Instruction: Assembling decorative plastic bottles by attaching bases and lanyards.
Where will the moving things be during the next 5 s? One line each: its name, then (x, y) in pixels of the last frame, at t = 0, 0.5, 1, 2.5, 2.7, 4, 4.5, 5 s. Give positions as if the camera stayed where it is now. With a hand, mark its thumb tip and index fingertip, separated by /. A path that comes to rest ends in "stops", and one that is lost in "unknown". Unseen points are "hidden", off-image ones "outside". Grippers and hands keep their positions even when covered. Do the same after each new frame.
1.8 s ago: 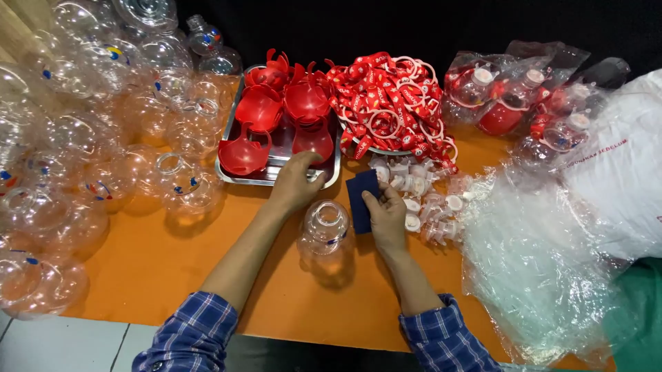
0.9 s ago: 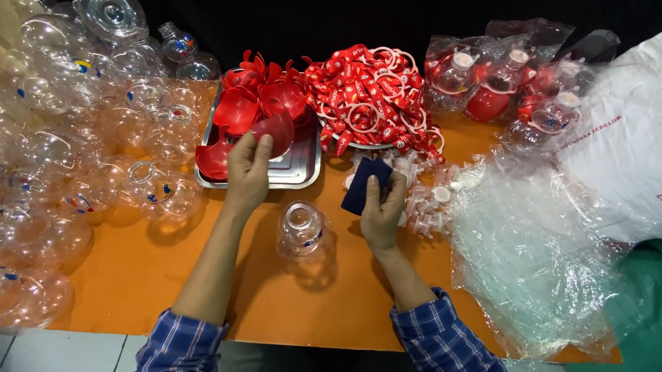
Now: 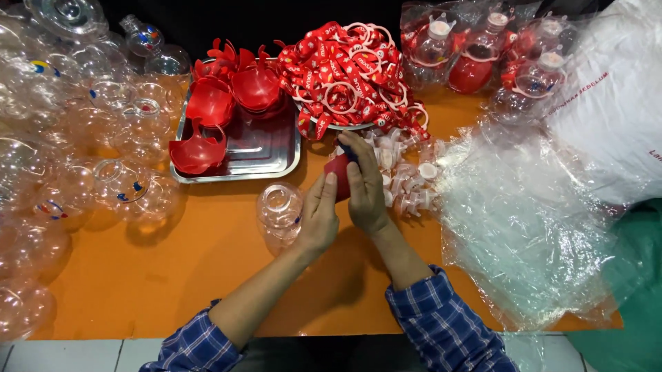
red plastic bottle base: (338, 176) hidden hidden (342, 165) (337, 169) (342, 187) (344, 190) (345, 197)
dark blue cloth: (350, 153) (330, 167) (328, 166) (359, 155) (349, 160) (364, 185) (387, 161) (347, 186)
left hand: (328, 174)/(349, 166) (317, 171)/(350, 157) (317, 174)/(349, 156) (330, 156)/(349, 154) (318, 156)/(343, 161) (330, 164)/(330, 161) (329, 172)/(344, 165) (333, 164)/(349, 167)
right hand: (353, 163)/(340, 138) (349, 178)/(333, 143) (330, 191)/(326, 146) (347, 181)/(367, 139) (347, 183)/(352, 141) (373, 165)/(354, 183) (378, 162)/(383, 151) (341, 194)/(337, 182)

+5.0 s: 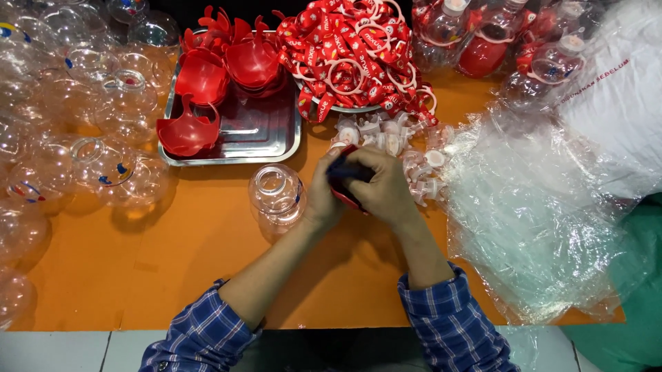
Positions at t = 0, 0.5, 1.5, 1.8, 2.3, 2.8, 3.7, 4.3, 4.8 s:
dark blue cloth: (349, 173) (340, 183) (341, 189) (342, 201) (363, 160) (350, 186) (352, 196) (339, 201) (359, 163)
left hand: (333, 148)/(350, 152) (332, 143)/(354, 145) (335, 151)/(359, 154) (338, 150)/(355, 163) (337, 152)/(356, 153) (334, 152)/(351, 151) (338, 157)/(359, 161) (333, 153)/(346, 165) (336, 152)/(353, 162)
right hand: (341, 181)/(337, 169) (341, 195)/(333, 182) (345, 197)/(327, 192) (340, 207)/(328, 208) (364, 160)/(370, 158) (352, 190)/(353, 181) (354, 197)/(359, 189) (335, 207)/(323, 195) (366, 159)/(374, 161)

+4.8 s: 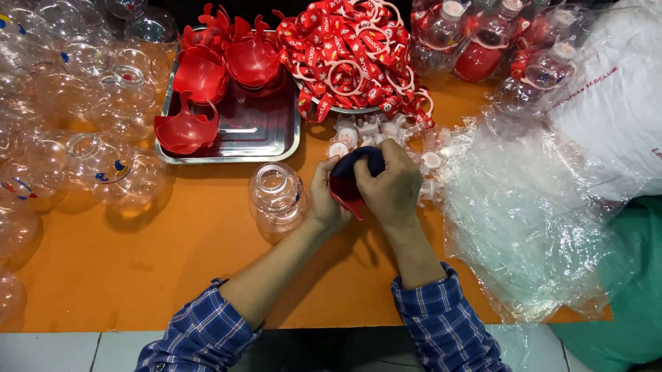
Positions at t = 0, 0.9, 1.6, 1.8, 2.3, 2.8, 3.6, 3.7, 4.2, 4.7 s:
red plastic bottle base: (346, 188) (340, 174) (340, 184) (355, 174) (341, 183) (345, 189) (343, 173) (340, 178) (341, 181) (344, 182)
dark blue cloth: (360, 162) (349, 190) (345, 184) (343, 195) (349, 179) (362, 164) (344, 190) (343, 184) (346, 182) (354, 178)
left hand: (338, 151)/(355, 161) (331, 152)/(354, 146) (333, 158)/(355, 164) (335, 157)/(344, 172) (335, 159)/(352, 164) (335, 159)/(344, 168) (337, 148)/(348, 167) (331, 151)/(344, 164) (337, 158)/(350, 167) (334, 159)/(350, 155)
right hand: (367, 159)/(375, 160) (353, 199)/(347, 185) (340, 189)/(342, 173) (342, 204)/(326, 190) (347, 178)/(353, 168) (369, 163)/(377, 154) (340, 197)/(331, 180) (339, 186)/(334, 171) (339, 187)/(337, 172) (359, 183)/(360, 164)

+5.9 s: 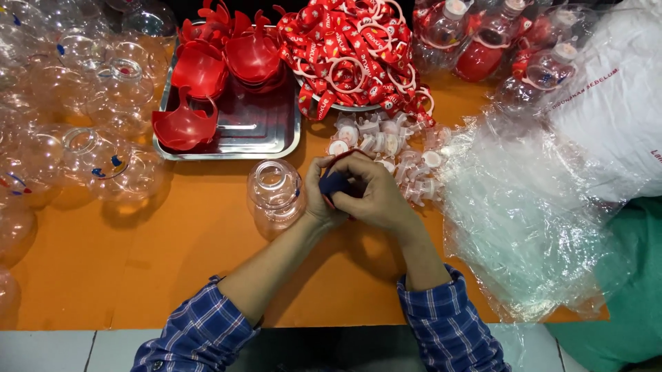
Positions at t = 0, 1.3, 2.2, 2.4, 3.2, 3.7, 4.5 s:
dark blue cloth: (337, 184) (364, 159) (351, 198) (346, 183) (348, 176) (357, 160) (352, 212)
left hand: (330, 158)/(343, 170) (327, 158)/(340, 163) (331, 155)/(341, 165) (339, 148)/(358, 159) (332, 152)/(349, 159) (331, 155)/(345, 160) (337, 164)/(336, 159)
right hand: (336, 198)/(325, 179) (365, 162)/(369, 160) (350, 205)/(346, 197) (343, 188)/(338, 176) (346, 176)/(341, 166) (358, 166)/(364, 160) (356, 221)/(340, 217)

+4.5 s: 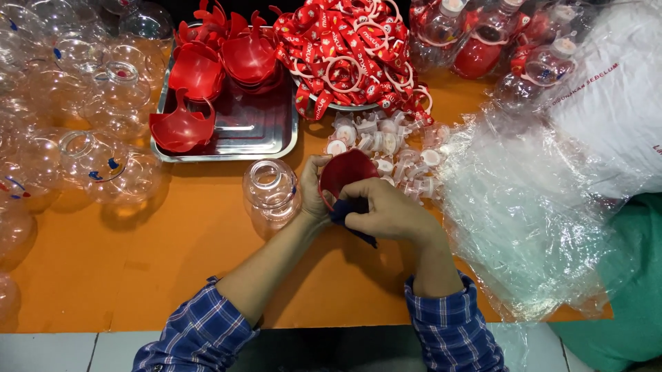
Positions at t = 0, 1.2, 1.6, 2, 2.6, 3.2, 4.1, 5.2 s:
red plastic bottle base: (346, 175) (336, 174) (344, 167) (333, 183) (338, 171) (331, 184) (347, 175) (341, 174)
dark blue cloth: (351, 213) (337, 180) (332, 191) (335, 172) (340, 185) (336, 184) (347, 212) (335, 186)
left hand: (335, 165)/(334, 160) (327, 157)/(337, 167) (329, 149)/(334, 166) (334, 154)/(341, 169) (323, 153)/(336, 165) (331, 157)/(338, 171) (324, 194)/(332, 159) (333, 151)/(350, 161)
right hand: (354, 222)/(338, 218) (324, 185)/(322, 169) (325, 206)/(318, 188) (327, 162)/(332, 160) (342, 194)/(330, 182) (332, 185)/(322, 186) (351, 223)/(332, 220) (334, 195)/(323, 179)

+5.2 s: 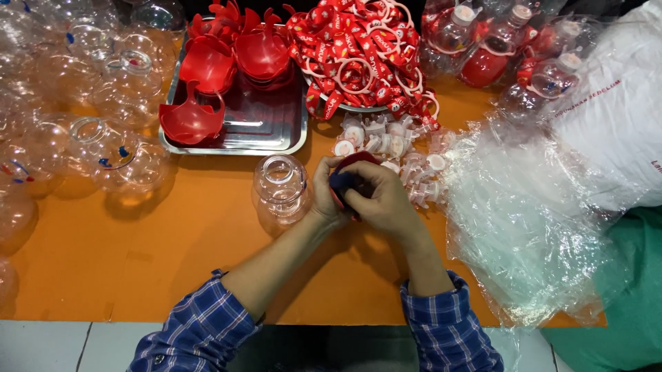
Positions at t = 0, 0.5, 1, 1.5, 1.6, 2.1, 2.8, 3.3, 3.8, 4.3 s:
dark blue cloth: (344, 185) (348, 186) (350, 189) (344, 195) (342, 194) (347, 190) (355, 200) (360, 161) (341, 194) (342, 179)
left hand: (343, 150)/(360, 161) (342, 155)/(354, 167) (337, 154)/(349, 164) (347, 150)/(349, 171) (341, 155)/(343, 173) (336, 155)/(343, 169) (346, 151)/(354, 167) (338, 155)/(348, 164) (346, 150)/(350, 170) (330, 149)/(346, 163)
right hand: (343, 194)/(334, 177) (340, 187)/(334, 182) (357, 193)/(348, 187) (344, 207)/(333, 198) (341, 203)/(332, 196) (340, 196)/(336, 193) (353, 211)/(342, 201) (363, 171)/(366, 160) (347, 207)/(331, 199) (352, 177)/(344, 171)

